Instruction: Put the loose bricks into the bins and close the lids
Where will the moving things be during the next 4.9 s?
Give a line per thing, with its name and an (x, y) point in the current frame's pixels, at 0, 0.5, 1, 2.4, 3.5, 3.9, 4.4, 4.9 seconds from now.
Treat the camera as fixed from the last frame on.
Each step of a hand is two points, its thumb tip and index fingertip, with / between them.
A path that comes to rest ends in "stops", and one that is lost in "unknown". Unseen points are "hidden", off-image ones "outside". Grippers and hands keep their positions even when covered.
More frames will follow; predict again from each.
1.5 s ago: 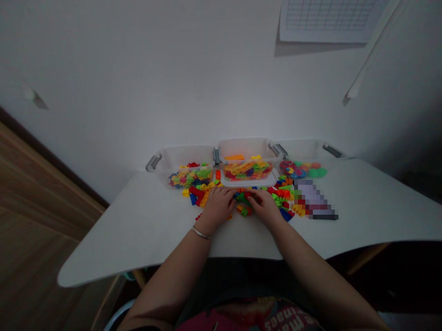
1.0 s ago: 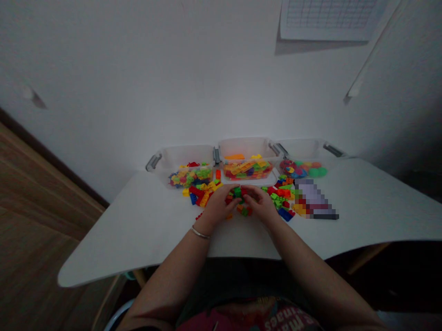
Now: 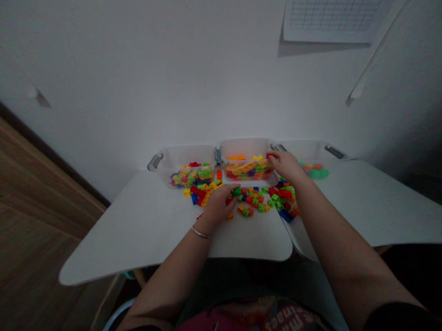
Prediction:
dark green brick: (236, 191) (236, 190) (239, 183) (276, 150) (276, 158) stops
left hand: (235, 198)/(240, 186) (236, 197)/(240, 182) (242, 189)/(236, 180) (233, 191)/(236, 187) (231, 190)/(234, 188) (235, 189)/(238, 187) stops
right hand: (269, 157)/(266, 157) (270, 155)/(264, 154) (254, 187)/(251, 178) (278, 158)/(277, 150) (276, 160)/(272, 154) (248, 194)/(243, 189) (246, 196)/(244, 192) (247, 194)/(243, 187)

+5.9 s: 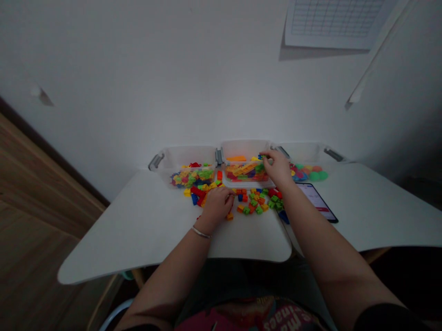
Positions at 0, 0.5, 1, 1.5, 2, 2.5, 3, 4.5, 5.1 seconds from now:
dark blue brick: (240, 198) (240, 198) (240, 198) (240, 198) (240, 198) (245, 195) (250, 193) (237, 195) (237, 196)
small red-orange brick: (245, 199) (245, 199) (245, 199) (245, 199) (245, 199) (251, 195) (254, 193) (263, 161) hidden
left hand: (231, 196)/(234, 197) (230, 196)/(234, 196) (232, 196)/(236, 196) (232, 197)/(235, 198) (238, 195)/(240, 197) (238, 195)/(240, 197) (240, 198)/(243, 190) (238, 199)/(240, 192) (238, 200)/(241, 193)
right hand: (264, 158)/(258, 155) (261, 156)/(262, 156) (260, 155)/(260, 155) (261, 157)/(258, 157) (250, 188)/(247, 187) (251, 198)/(249, 193) (253, 194)/(251, 189) (265, 160)/(260, 162) (272, 155)/(264, 155)

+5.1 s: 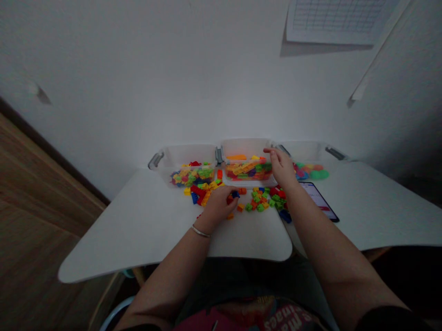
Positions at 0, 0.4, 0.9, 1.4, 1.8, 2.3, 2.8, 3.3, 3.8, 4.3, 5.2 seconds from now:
dark blue brick: (235, 194) (238, 190) (242, 195) (255, 183) (274, 154) (272, 156) stops
red-orange brick: (243, 191) (243, 191) (243, 191) (243, 191) (243, 191) (243, 191) (243, 191) (243, 191) (247, 189) (248, 188) (251, 187)
left hand: (236, 199)/(239, 191) (238, 193)/(239, 184) (242, 198)/(244, 187) (241, 200)/(245, 188) (238, 202)/(242, 199) (237, 202)/(241, 200) (236, 201)/(240, 201) (237, 201)/(241, 201) (239, 196)/(242, 196) stops
right hand: (271, 152)/(263, 151) (248, 185)/(246, 181) (246, 197)/(242, 191) (260, 184)/(256, 181) (277, 158)/(271, 154) (274, 156)/(269, 152) (269, 158)/(263, 157) (279, 158)/(272, 153) (249, 192)/(244, 187) (249, 191)/(249, 190) (250, 188)/(249, 186)

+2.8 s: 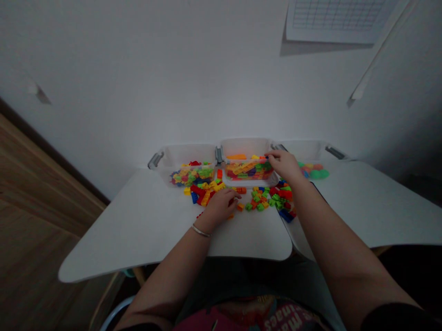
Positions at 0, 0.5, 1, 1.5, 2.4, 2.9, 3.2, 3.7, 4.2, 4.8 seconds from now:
red-orange brick: (244, 190) (244, 190) (248, 188) (249, 188) (252, 186) (282, 150) (274, 156) (277, 157) (277, 157) hidden
left hand: (237, 200)/(241, 200) (238, 200)/(242, 200) (240, 195)/(243, 195) (239, 195)/(242, 194) (240, 195)/(243, 195) (234, 197)/(238, 198) (235, 198)/(238, 198) (234, 198)/(238, 199) (236, 193)/(238, 192) (240, 198)/(241, 189)
right hand: (270, 157)/(264, 156) (280, 157)/(273, 152) (250, 191)/(245, 186) (250, 190)/(250, 189) (251, 187)/(250, 185) (283, 148)/(280, 146) (275, 153)/(270, 158) (280, 151)/(276, 149) (254, 193)/(248, 187) (251, 197)/(242, 191)

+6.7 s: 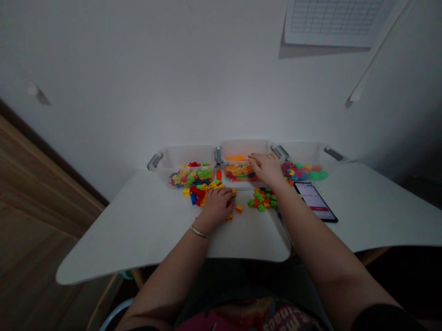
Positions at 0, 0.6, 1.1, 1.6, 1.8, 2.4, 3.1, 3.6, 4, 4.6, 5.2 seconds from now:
small yellow brick: hidden hidden hidden hidden (244, 193) (250, 182) (262, 160) hidden hidden hidden hidden
left hand: (234, 203)/(236, 195) (236, 201)/(238, 191) (235, 201)/(240, 196) (236, 198)/(239, 199) (230, 194)/(233, 188) (224, 192)/(223, 185) (221, 197)/(223, 190) (224, 195)/(228, 190) (225, 195)/(229, 191) (227, 196)/(231, 194) (234, 194)/(236, 188)
right hand: (251, 161)/(248, 158) (253, 185)/(246, 180) (247, 197)/(236, 188) (246, 195)/(243, 193) (247, 196)/(244, 194) (251, 185)/(248, 178) (264, 160)/(259, 160) (248, 180)/(243, 178) (238, 196)/(237, 191) stops

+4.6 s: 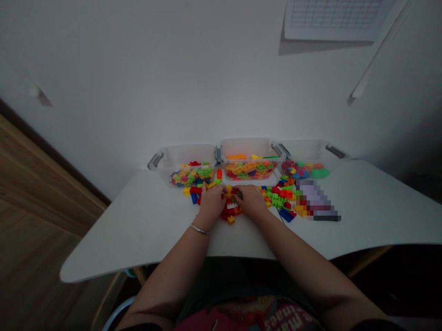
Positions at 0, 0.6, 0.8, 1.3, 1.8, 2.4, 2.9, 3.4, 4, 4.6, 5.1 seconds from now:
dark red brick: hidden (238, 191) (240, 188) (269, 153) (263, 157) hidden hidden hidden hidden hidden hidden
yellow brick: hidden (232, 190) (232, 191) (228, 187) (229, 190) (232, 191) (235, 189) (259, 167) (260, 156) stops
yellow brick: hidden hidden hidden (222, 190) (223, 191) (227, 191) (228, 191) (230, 190) (227, 190) (231, 188) (234, 187)
left hand: (223, 196)/(226, 194) (230, 195)/(232, 188) (227, 196)/(230, 188) (224, 193)/(224, 186) (224, 195)/(225, 187) (227, 195)/(230, 187) (229, 194)/(231, 187) (227, 194)/(227, 187) (225, 194)/(225, 187) (228, 191)/(227, 182) (230, 190)/(231, 182)
right hand: (234, 196)/(233, 188) (236, 194)/(233, 189) (239, 191)/(234, 186) (266, 156)/(263, 152) (260, 159)/(258, 156) (232, 196)/(228, 188) (239, 192)/(236, 187) (262, 171)/(262, 163) (265, 158)/(263, 155) (256, 172)/(259, 159) (240, 194)/(238, 182)

